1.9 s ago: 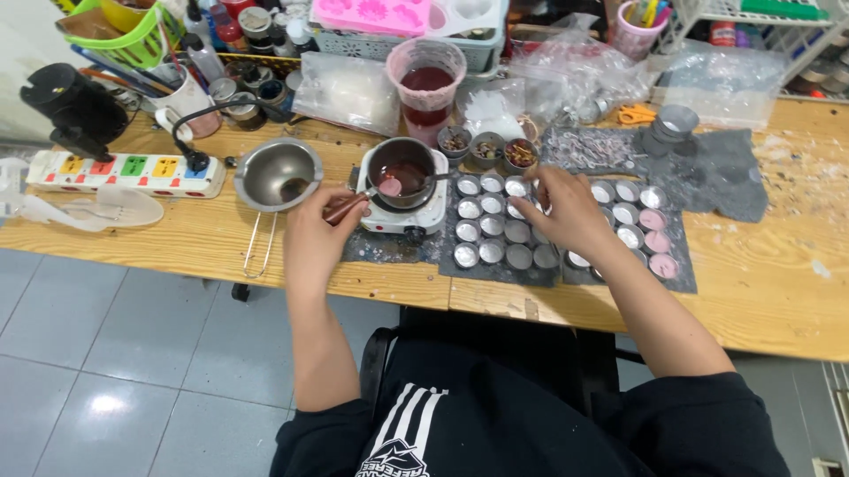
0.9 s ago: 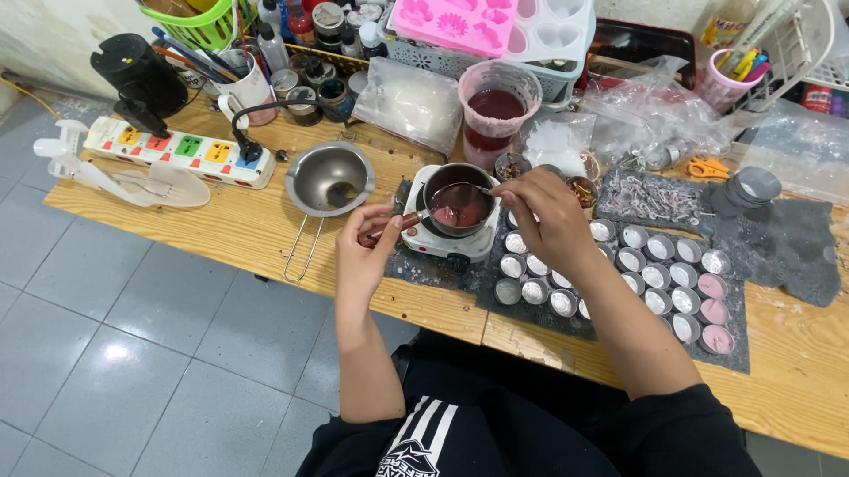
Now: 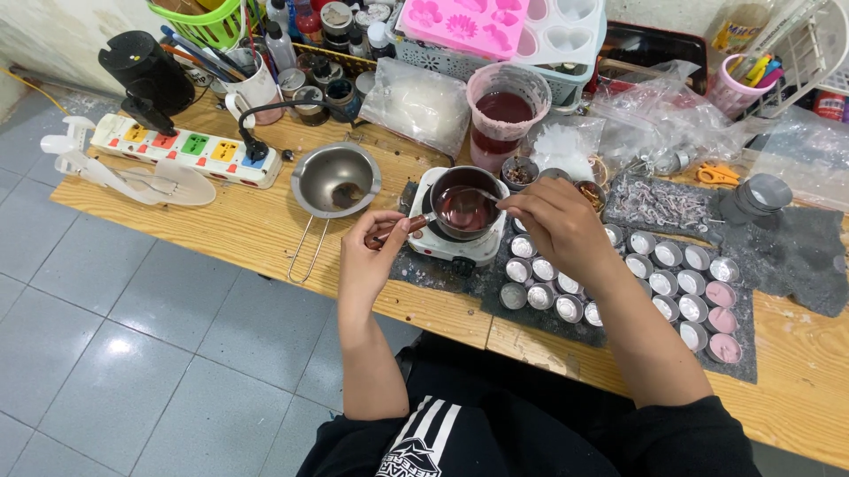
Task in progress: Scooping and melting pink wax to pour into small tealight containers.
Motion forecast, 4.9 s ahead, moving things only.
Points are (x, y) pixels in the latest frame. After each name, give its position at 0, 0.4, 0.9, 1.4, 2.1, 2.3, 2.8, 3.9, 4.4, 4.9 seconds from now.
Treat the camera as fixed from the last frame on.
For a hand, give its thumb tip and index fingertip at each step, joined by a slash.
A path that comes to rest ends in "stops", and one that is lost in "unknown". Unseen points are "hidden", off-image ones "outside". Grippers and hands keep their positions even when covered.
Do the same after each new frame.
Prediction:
metal spoon: (487, 196) (493, 189) (485, 189) (505, 202) (489, 192) (495, 184) (486, 191) (482, 193) (486, 198) (494, 184)
right hand: (507, 212)/(505, 205) (511, 209)/(509, 203) (507, 206)/(504, 196) (525, 188)/(519, 194) (508, 213)/(505, 204) (516, 206)/(513, 198) (508, 205)/(503, 198) (513, 209)/(506, 200) (513, 205)/(503, 198) (524, 196)/(518, 188)

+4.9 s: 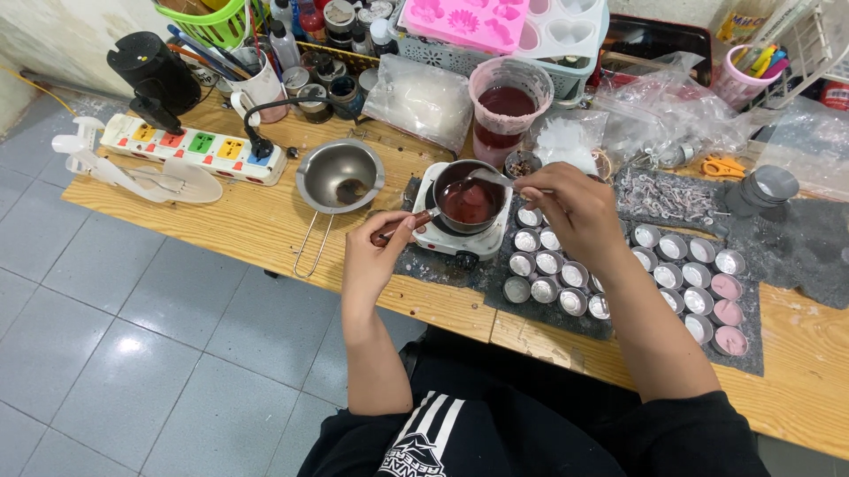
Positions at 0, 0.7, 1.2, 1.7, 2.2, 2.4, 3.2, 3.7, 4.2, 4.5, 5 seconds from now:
metal spoon: (496, 179) (494, 185) (494, 187) (490, 199) (496, 185) (499, 197) (498, 184) (492, 183) (492, 185) (484, 193) (502, 182)
partly melted pink wax disc with wick: (472, 197) (461, 207) (458, 207) (463, 206) (457, 206) (456, 203) (457, 204) hidden hidden hidden hidden
right hand: (527, 190)/(520, 182) (509, 207)/(512, 200) (509, 204)/(510, 197) (508, 208)/(506, 200) (513, 197)/(516, 192) (513, 200)/(513, 198) (514, 194)/(517, 191) (509, 198)/(508, 192) (510, 200)/(510, 196) (504, 202)/(504, 196) (520, 189)/(521, 184)

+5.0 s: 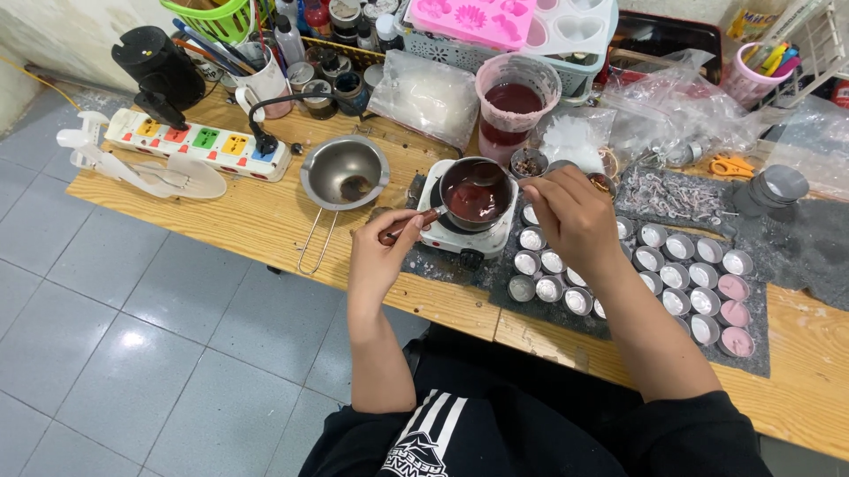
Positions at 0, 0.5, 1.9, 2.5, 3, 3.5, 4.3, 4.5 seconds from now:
metal spoon: (508, 179) (491, 184) (496, 184) (509, 171) (508, 202) (519, 199) stops
metal tweezers: hidden hidden hidden hidden hidden (619, 291) (617, 239) (592, 169)
right hand: (527, 186)/(527, 182) (504, 201)/(505, 194) (506, 199)/(512, 194) (527, 176)/(528, 173) (519, 193)/(515, 195) (530, 211)/(539, 196) (610, 236)/(629, 240) (594, 187)/(601, 177)

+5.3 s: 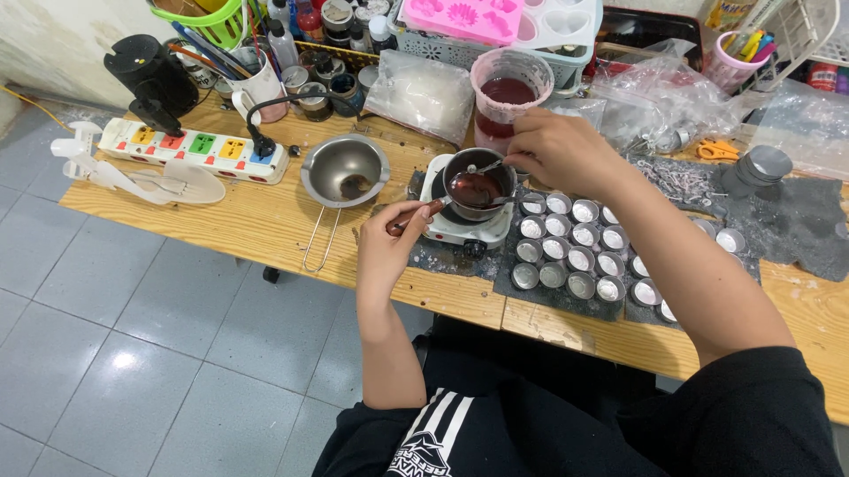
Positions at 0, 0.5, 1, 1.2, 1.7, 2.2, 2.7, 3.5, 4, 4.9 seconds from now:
small steel saucepan with wooden handle: (479, 183) (480, 182) (482, 178) (483, 175) (484, 174) (491, 171) (493, 166) (487, 175) stops
metal tweezers: (495, 164) (576, 151) (711, 186) (749, 202) (773, 186) (778, 187) (820, 242) (593, 180) (513, 188) (582, 235)
pink wax tealight with wick: (734, 262) (734, 262) (734, 262) (734, 262) (734, 262) (734, 262) (734, 262) (535, 170) (475, 183) (475, 179)
partly melted pink wax disc with wick: (471, 170) (538, 162) (662, 184) (708, 194) hidden hidden hidden hidden hidden hidden
left hand: (428, 211)/(428, 205) (428, 209)/(427, 202) (428, 205)/(425, 200) (431, 204)/(427, 198) (434, 204)/(431, 199) (446, 210)/(443, 200) (461, 215)/(452, 204) (457, 223)/(449, 210) (455, 222)/(446, 211) (446, 217)/(440, 208)
right hand: (509, 164)/(519, 157) (578, 156)/(584, 149) (695, 189)/(706, 183) (746, 201)/(751, 199) (770, 187)/(779, 194) (773, 187)/(783, 184) (808, 231)/(827, 236) (590, 166)/(599, 163) (499, 189)/(510, 184) (561, 224)/(578, 207)

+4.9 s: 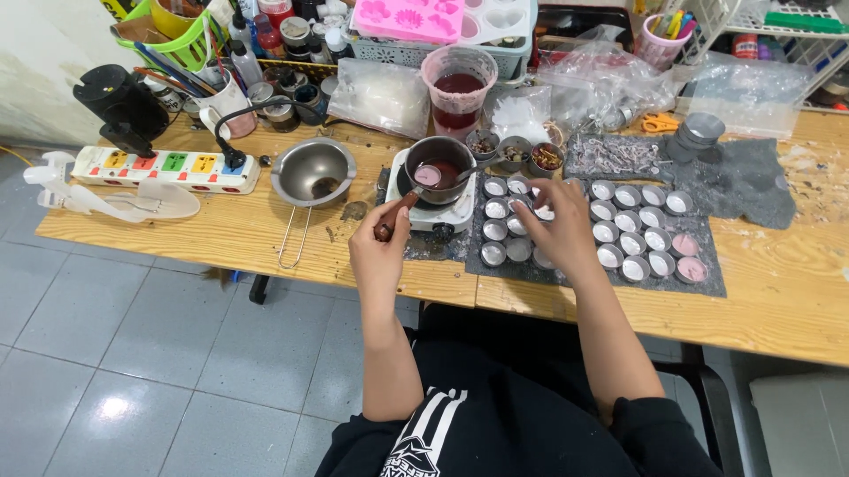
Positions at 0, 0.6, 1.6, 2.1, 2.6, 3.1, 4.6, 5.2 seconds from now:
metal spoon: (467, 172) (465, 134) (466, 131) (449, 152) (458, 152) (459, 148) (455, 157) (443, 157)
right hand: (514, 206)/(528, 189) (472, 124)/(471, 124) (491, 114)/(484, 121) (469, 152)/(464, 149) (473, 146)/(470, 148) (473, 151)/(471, 150) (469, 161)/(466, 158) (463, 166)/(458, 159)

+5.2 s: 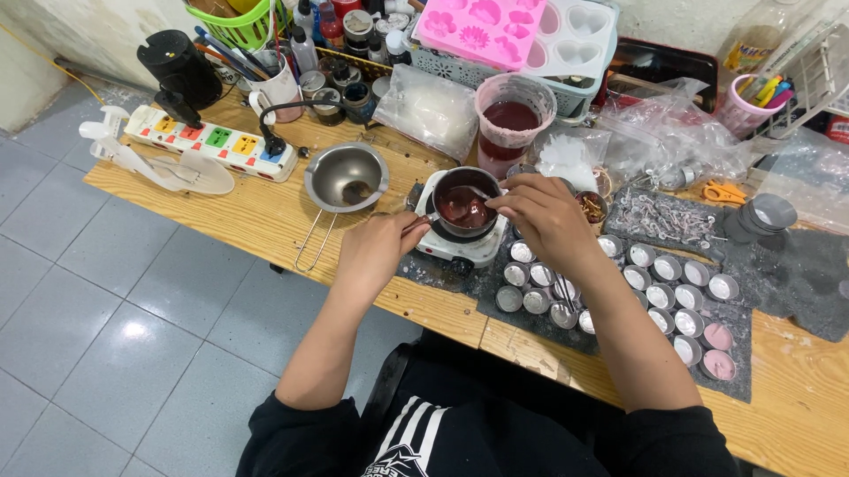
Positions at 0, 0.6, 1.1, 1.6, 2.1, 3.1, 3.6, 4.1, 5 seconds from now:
metal spoon: (480, 193) (496, 195) (495, 187) (483, 186) (495, 185) (492, 185) (487, 183) (491, 182) (497, 197)
right hand: (499, 212)/(495, 203) (512, 204)/(510, 200) (512, 200)/(509, 196) (502, 206)/(499, 197) (519, 199)/(512, 195) (508, 202)/(506, 196) (505, 203)/(503, 193) (507, 202)/(507, 196) (530, 175)/(513, 187)

